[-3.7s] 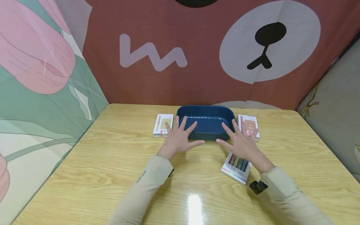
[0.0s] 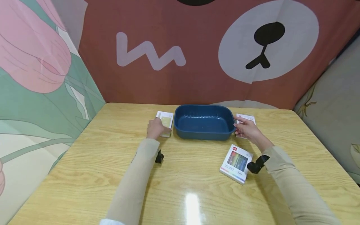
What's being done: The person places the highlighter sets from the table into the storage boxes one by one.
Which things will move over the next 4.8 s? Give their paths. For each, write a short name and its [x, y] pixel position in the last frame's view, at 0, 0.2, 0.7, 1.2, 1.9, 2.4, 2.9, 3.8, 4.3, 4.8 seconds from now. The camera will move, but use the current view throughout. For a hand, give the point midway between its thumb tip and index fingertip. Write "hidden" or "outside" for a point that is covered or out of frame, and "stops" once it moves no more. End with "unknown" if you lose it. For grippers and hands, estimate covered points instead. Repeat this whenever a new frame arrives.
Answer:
white highlighter box with yellow-green panel: [163, 124] [164, 123] [164, 123] [165, 124] [160, 114] [167, 109] [179, 114] [186, 118] [187, 118] [189, 119]
left hand: [167, 129] [166, 125] [160, 124] [158, 124] [153, 112] [160, 107] [173, 111] [183, 120] stops

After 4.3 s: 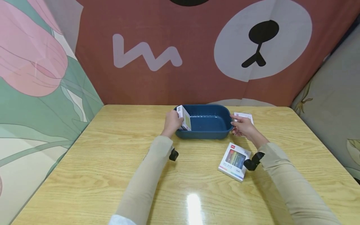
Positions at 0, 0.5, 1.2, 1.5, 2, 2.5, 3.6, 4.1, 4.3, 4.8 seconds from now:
left hand: [182, 120] [183, 120] [181, 116] [179, 117] [177, 115] stops
right hand: [233, 119] [233, 119] [233, 119] [233, 119] [233, 119] [233, 119] [245, 124] [242, 128] stops

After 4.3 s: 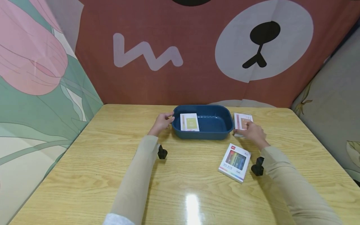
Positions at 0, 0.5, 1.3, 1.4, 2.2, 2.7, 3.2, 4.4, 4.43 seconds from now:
white highlighter box with orange-pink panel: [244, 125] [243, 125] [244, 123] [244, 124] [247, 122] [247, 112] [238, 109] [218, 117] [218, 117]
right hand: [242, 129] [243, 130] [253, 122] [254, 122] [259, 123] [259, 114] [251, 111] [227, 117] [227, 117]

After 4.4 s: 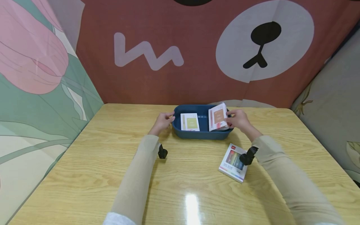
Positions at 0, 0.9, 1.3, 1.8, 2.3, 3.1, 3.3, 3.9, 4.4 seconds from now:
right hand: [227, 117] [222, 122] [224, 119] [231, 119] [237, 128] [243, 144] [244, 147] [243, 153] [243, 154]

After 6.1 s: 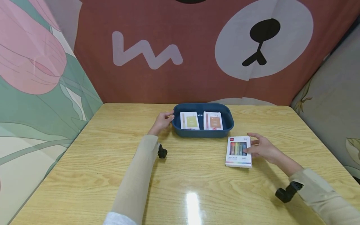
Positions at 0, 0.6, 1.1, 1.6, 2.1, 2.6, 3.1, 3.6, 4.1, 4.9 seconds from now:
white box of multicolored highlighters: [238, 152] [241, 151] [248, 147] [253, 135] [241, 124] [232, 119] [224, 116] [219, 117] [217, 118] [214, 119]
right hand: [247, 142] [250, 142] [258, 136] [264, 125] [252, 115] [244, 110] [236, 109] [230, 109] [226, 111] [222, 119]

